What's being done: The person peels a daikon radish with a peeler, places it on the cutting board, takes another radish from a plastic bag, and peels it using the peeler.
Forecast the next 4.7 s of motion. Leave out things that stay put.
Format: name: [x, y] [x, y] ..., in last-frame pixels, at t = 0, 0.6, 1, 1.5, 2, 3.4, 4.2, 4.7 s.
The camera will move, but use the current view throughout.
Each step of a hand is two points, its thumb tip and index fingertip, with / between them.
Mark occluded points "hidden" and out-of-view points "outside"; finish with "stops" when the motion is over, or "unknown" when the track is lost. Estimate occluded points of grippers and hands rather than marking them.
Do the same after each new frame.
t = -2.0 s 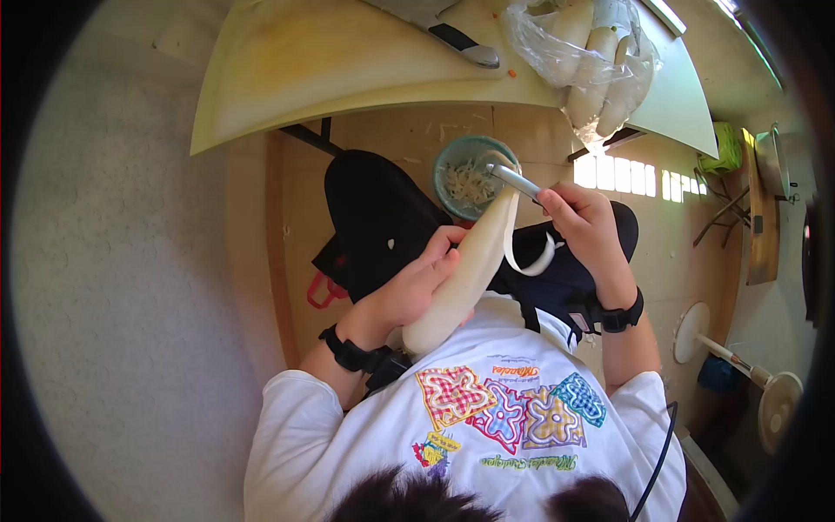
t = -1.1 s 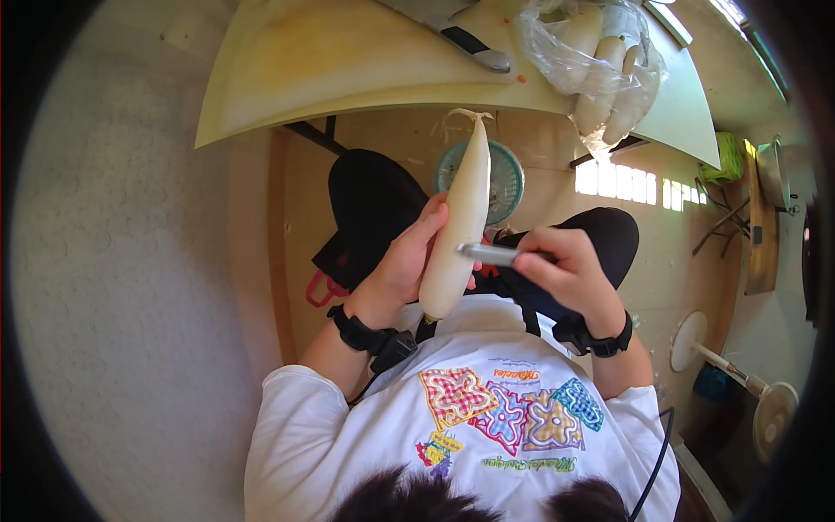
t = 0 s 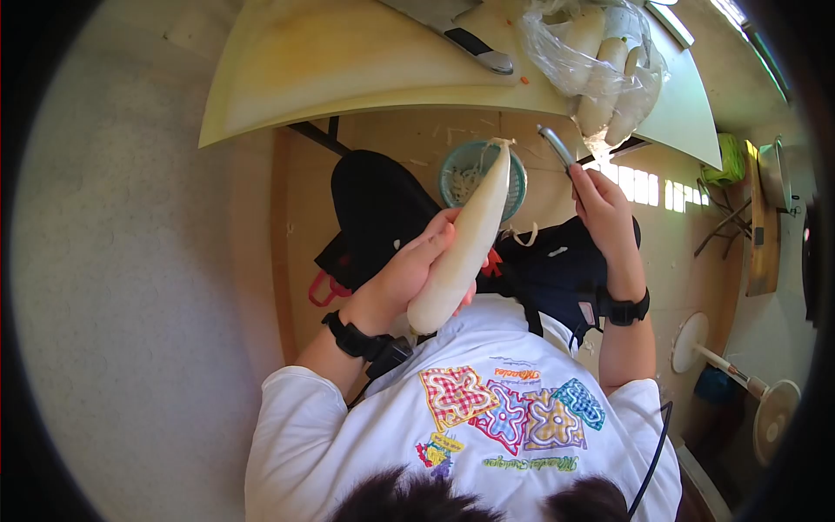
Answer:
metal vegetable peeler: [561, 151] [478, 268] [590, 139] [470, 291] [586, 147] [746, 123] [467, 294] [769, 126]
left hand: [449, 219]/[480, 219] [444, 211]/[475, 210] [450, 234]/[477, 230] [444, 221]/[480, 232] [446, 228]/[471, 230] [445, 236]/[470, 225] [439, 223]/[470, 224] [442, 234]/[468, 230]
right hand: [572, 168]/[572, 195] [497, 274]/[515, 269] [604, 160]/[600, 183] [487, 302]/[506, 292] [601, 173]/[592, 196] [750, 133]/[733, 148] [482, 305]/[504, 301] [766, 137]/[747, 142]

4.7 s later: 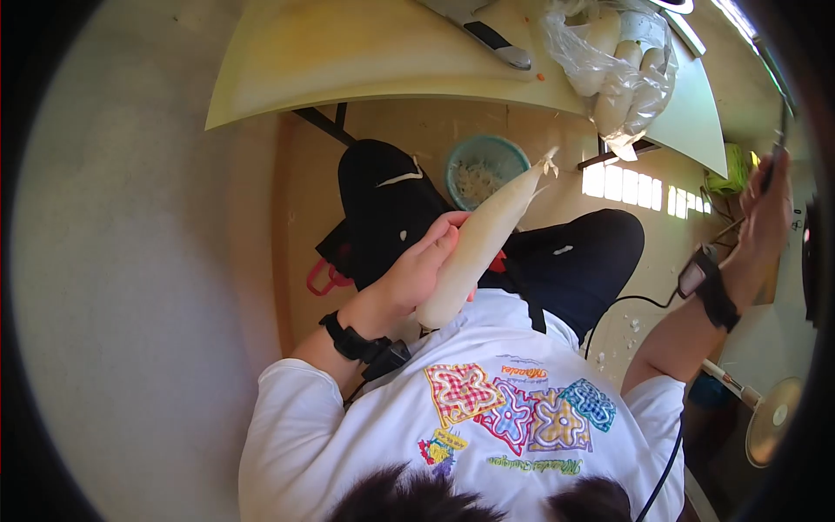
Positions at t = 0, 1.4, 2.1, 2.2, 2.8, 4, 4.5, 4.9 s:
tapered white daikon radish: [476, 248] [486, 242] [483, 247] [488, 255] [482, 239] [476, 235] [469, 240] [469, 233]
metal vegetable peeler: [779, 138] [794, 223] [524, 219] [676, 136] [487, 288] [469, 280] [607, 138] [537, 196]
left hand: [455, 224]/[480, 222] [458, 221]/[491, 223] [458, 223]/[494, 234] [458, 228]/[496, 237] [456, 222]/[493, 239] [446, 214]/[484, 230] [443, 221]/[474, 220] [450, 221]/[479, 210]
right hand: [775, 149]/[757, 152] [798, 214]/[782, 208] [540, 239]/[543, 226] [675, 152]/[667, 143] [504, 299]/[524, 299] [488, 288]/[503, 298] [623, 162]/[629, 181] [555, 218]/[565, 231]

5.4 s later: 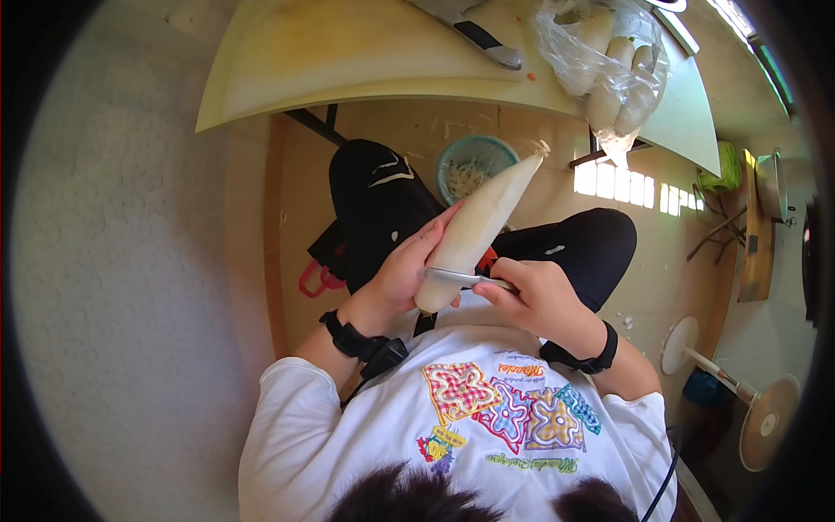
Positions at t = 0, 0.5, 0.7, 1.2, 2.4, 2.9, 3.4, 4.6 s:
tapered white daikon radish: [472, 232] [476, 238] [475, 235] [475, 244] [486, 251] [470, 230] [468, 238] [480, 232]
metal vegetable peeler: [465, 278] [792, 200] [717, 187] [510, 227] [689, 144] [469, 273] [611, 130] [613, 125]
left hand: [440, 217]/[468, 201] [443, 223]/[475, 207] [441, 223]/[476, 219] [442, 225]/[482, 231] [449, 239]/[483, 225] [441, 220]/[466, 199] [435, 229]/[461, 206] [446, 229]/[473, 202]
right hand: [481, 293]/[500, 286] [793, 204]/[776, 208] [723, 186]/[701, 193] [529, 244]/[537, 232] [699, 172]/[682, 172] [491, 287]/[505, 273] [621, 150]/[617, 168] [624, 147]/[621, 172]

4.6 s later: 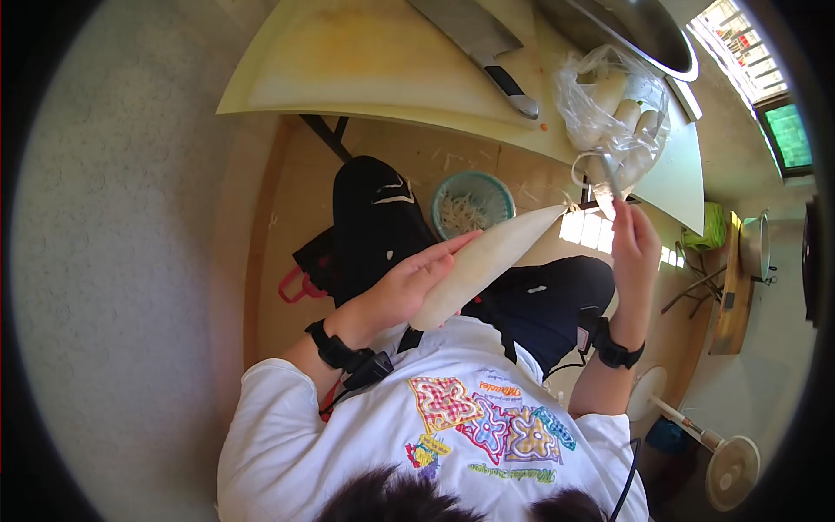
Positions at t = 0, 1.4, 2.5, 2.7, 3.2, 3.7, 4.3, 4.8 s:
tapered white daikon radish: [480, 262] [464, 248] [460, 246] [460, 244] [461, 253] [473, 257] [461, 259] [470, 260]
metal vegetable peeler: [612, 181] [707, 160] [650, 158] [479, 267] [467, 271] [655, 197] [537, 215] [616, 223]
left hand: [451, 254]/[476, 234] [437, 238]/[458, 220] [429, 245]/[449, 224] [430, 239]/[451, 222] [428, 245]/[454, 229] [441, 264]/[471, 236] [430, 255]/[464, 242] [429, 267]/[470, 248]
right hand: [619, 202]/[612, 224] [714, 182]/[693, 200] [654, 177]/[633, 191] [499, 281]/[506, 282] [485, 286]/[500, 284] [659, 216]/[637, 227] [549, 236]/[554, 242] [620, 243]/[601, 257]

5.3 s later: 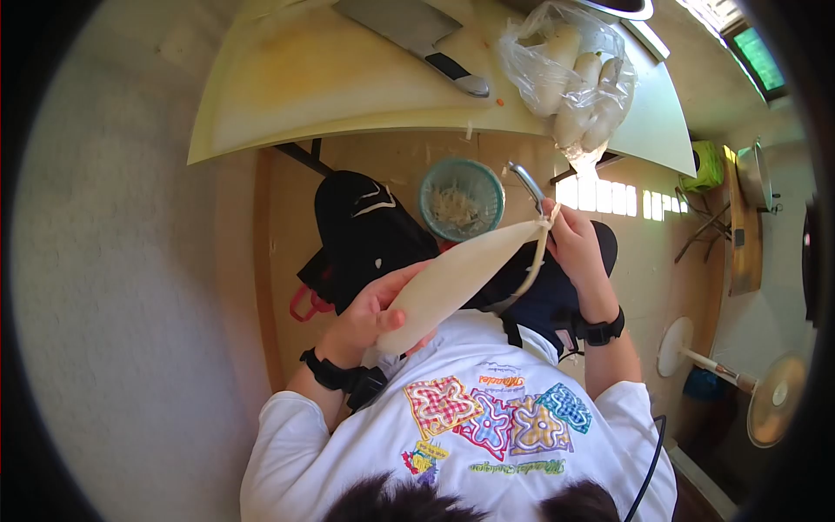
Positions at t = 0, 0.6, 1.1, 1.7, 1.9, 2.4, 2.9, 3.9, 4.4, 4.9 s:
tapered white daikon radish: [451, 282] [373, 209] [288, 75] outside outside outside stops
metal vegetable peeler: [530, 187] [540, 229] [563, 257] [567, 254] [565, 255] [565, 253] [567, 255] [569, 251] [574, 253] [579, 259]
left hand: [399, 310]/[444, 264] [349, 251]/[367, 198] [291, 92]/[275, 51] outside outside [341, 180]/[337, 140] [375, 207]/[369, 194] [425, 259]/[431, 255] [521, 115]/[539, 104] [557, 90]/[539, 76]
right hand: [545, 201]/[540, 228] [544, 244]/[547, 264] [563, 273]/[565, 291] [567, 270]/[564, 288] [565, 271]/[562, 290] [570, 267]/[564, 286] [573, 270]/[565, 288] [575, 262]/[567, 280] [575, 264]/[571, 282] [571, 276]/[574, 293]

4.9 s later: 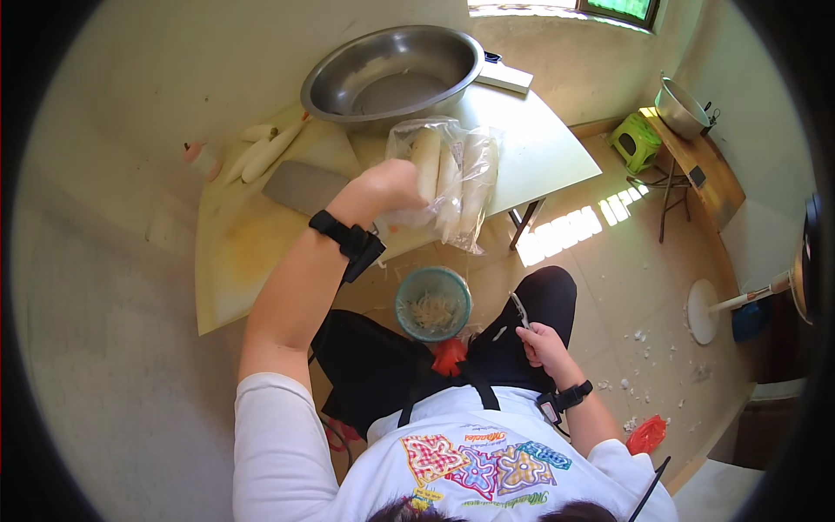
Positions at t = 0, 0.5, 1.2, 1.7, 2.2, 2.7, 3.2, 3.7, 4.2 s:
metal vegetable peeler: [521, 312] [524, 311] [521, 308] [521, 308] [405, 345] [408, 352] [474, 281] [398, 377] [399, 394]
blunt-ended daikon radish: [424, 167] [417, 171] [419, 162] [381, 241] [397, 357] [398, 356] [391, 357] [395, 361] [393, 354]
left hand: [421, 200]/[407, 196] [424, 205]/[403, 215] [418, 153]/[422, 168] [361, 265]/[385, 249] [400, 391]/[395, 350] [400, 393]/[391, 357] [395, 388]/[386, 357] [401, 395]/[395, 359] [395, 407]/[393, 350]
right hand: [520, 329]/[529, 341] [525, 323]/[530, 339] [523, 322]/[527, 337] [525, 319]/[525, 336] [423, 356]/[424, 344] [421, 361]/[423, 347] [481, 291]/[485, 309] [417, 384]/[428, 376] [418, 398]/[424, 389]

